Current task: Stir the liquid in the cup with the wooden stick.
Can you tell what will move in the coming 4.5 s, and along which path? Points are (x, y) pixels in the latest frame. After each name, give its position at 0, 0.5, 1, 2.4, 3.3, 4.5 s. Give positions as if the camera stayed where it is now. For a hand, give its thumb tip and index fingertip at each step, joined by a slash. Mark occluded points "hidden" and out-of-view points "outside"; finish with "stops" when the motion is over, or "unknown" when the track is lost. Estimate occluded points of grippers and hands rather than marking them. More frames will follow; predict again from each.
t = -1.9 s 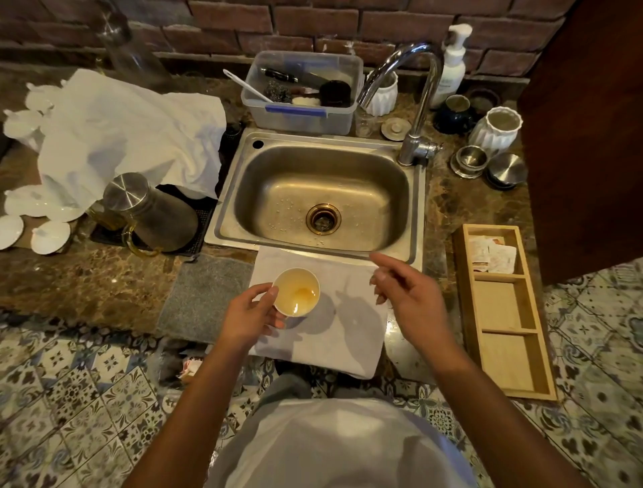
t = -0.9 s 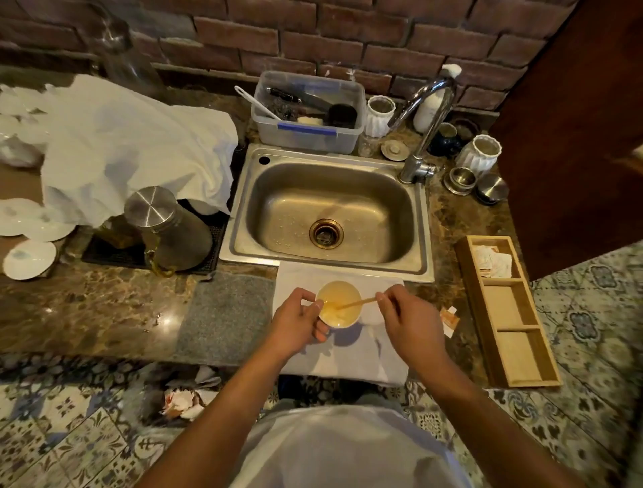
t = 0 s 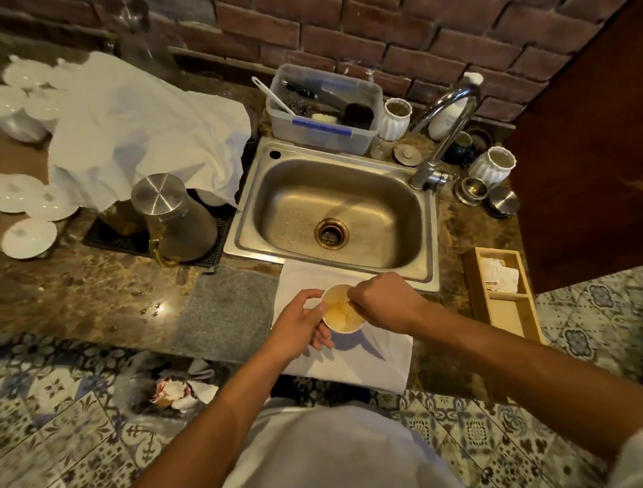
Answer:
wooden stir stick: (347, 303) (340, 304) (341, 315) (339, 306) (344, 303) (335, 308)
right hand: (349, 303)/(348, 296) (336, 299)/(341, 301) (342, 306)/(347, 308) (347, 308)/(352, 307) (349, 294)/(355, 296) (346, 298)/(351, 301)

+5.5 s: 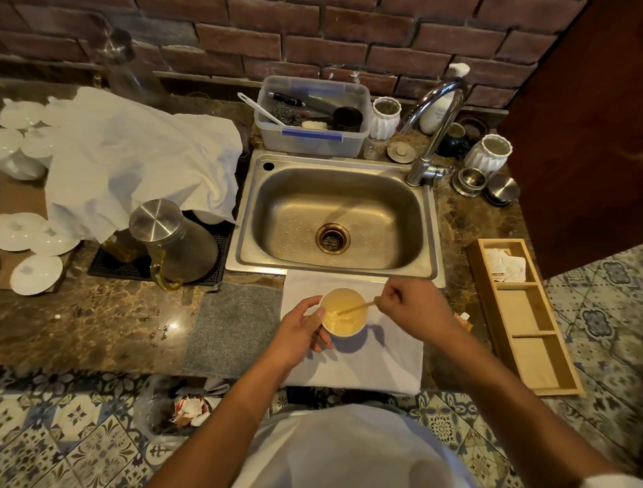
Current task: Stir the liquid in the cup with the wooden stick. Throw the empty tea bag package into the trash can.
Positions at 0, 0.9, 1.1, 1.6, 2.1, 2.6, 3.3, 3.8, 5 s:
wooden stir stick: (357, 308) (418, 308) (397, 313) (388, 326) (385, 326) (387, 337) stops
left hand: (323, 308)/(327, 299) (328, 315)/(330, 305) (329, 315)/(331, 304) (328, 314)/(330, 304) (329, 315)/(330, 305) (339, 298)/(332, 284) (464, 303)/(468, 290) (470, 315)/(473, 303) (460, 319)/(455, 317)
right hand: (377, 297)/(385, 307) (421, 340)/(413, 341) (399, 345)/(399, 354) (392, 350)/(392, 364) (388, 352)/(388, 367) (409, 348)/(408, 364) (469, 345)/(479, 338) (463, 332)/(476, 318) (463, 337)/(471, 331)

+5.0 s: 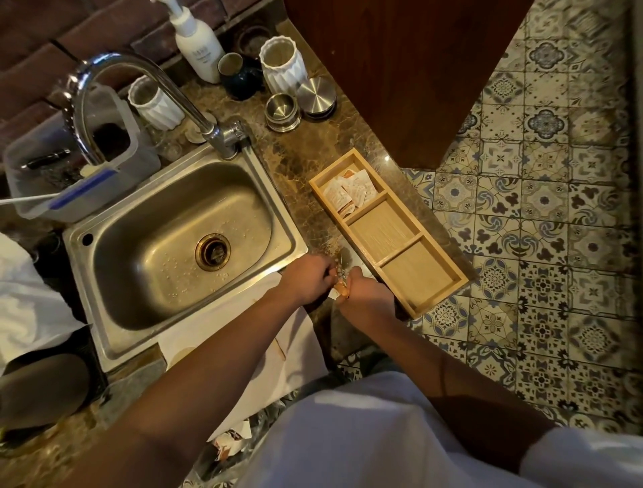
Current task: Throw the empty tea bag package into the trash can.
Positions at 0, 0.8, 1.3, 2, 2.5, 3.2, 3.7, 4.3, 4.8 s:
orange and white tea bag package: (340, 290) (328, 283) (273, 284) (145, 313) (94, 407) outside outside outside (188, 473)
small torn strip of tea bag package: hidden (311, 269) (253, 264) (112, 335) (93, 458) outside outside outside outside
left hand: (334, 275)/(330, 276) (300, 268)/(300, 272) (238, 268)/(241, 270) (93, 352)/(104, 349) (86, 476)/(86, 478) outside outside outside outside
right hand: (342, 293)/(350, 280) (328, 287)/(329, 251) (277, 285)/(280, 295) (151, 316)/(160, 323) (95, 416)/(124, 415) outside outside outside (191, 473)/(199, 468)

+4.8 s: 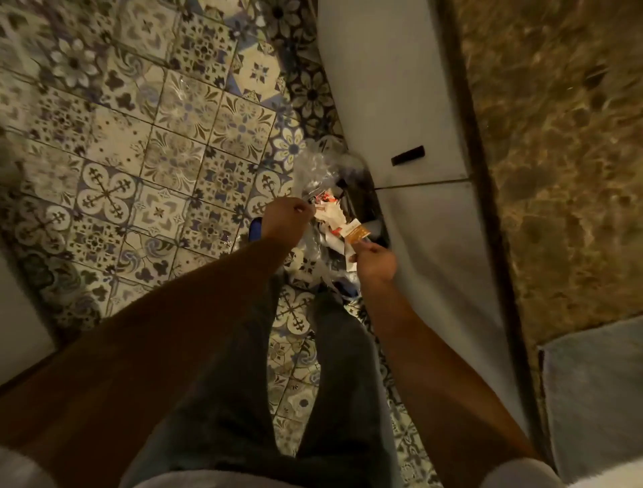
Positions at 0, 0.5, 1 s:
orange and white tea bag package: (355, 233) (342, 221) (336, 220)
right hand: (357, 244)/(356, 248) (346, 230)/(348, 235) (340, 228)/(344, 233)

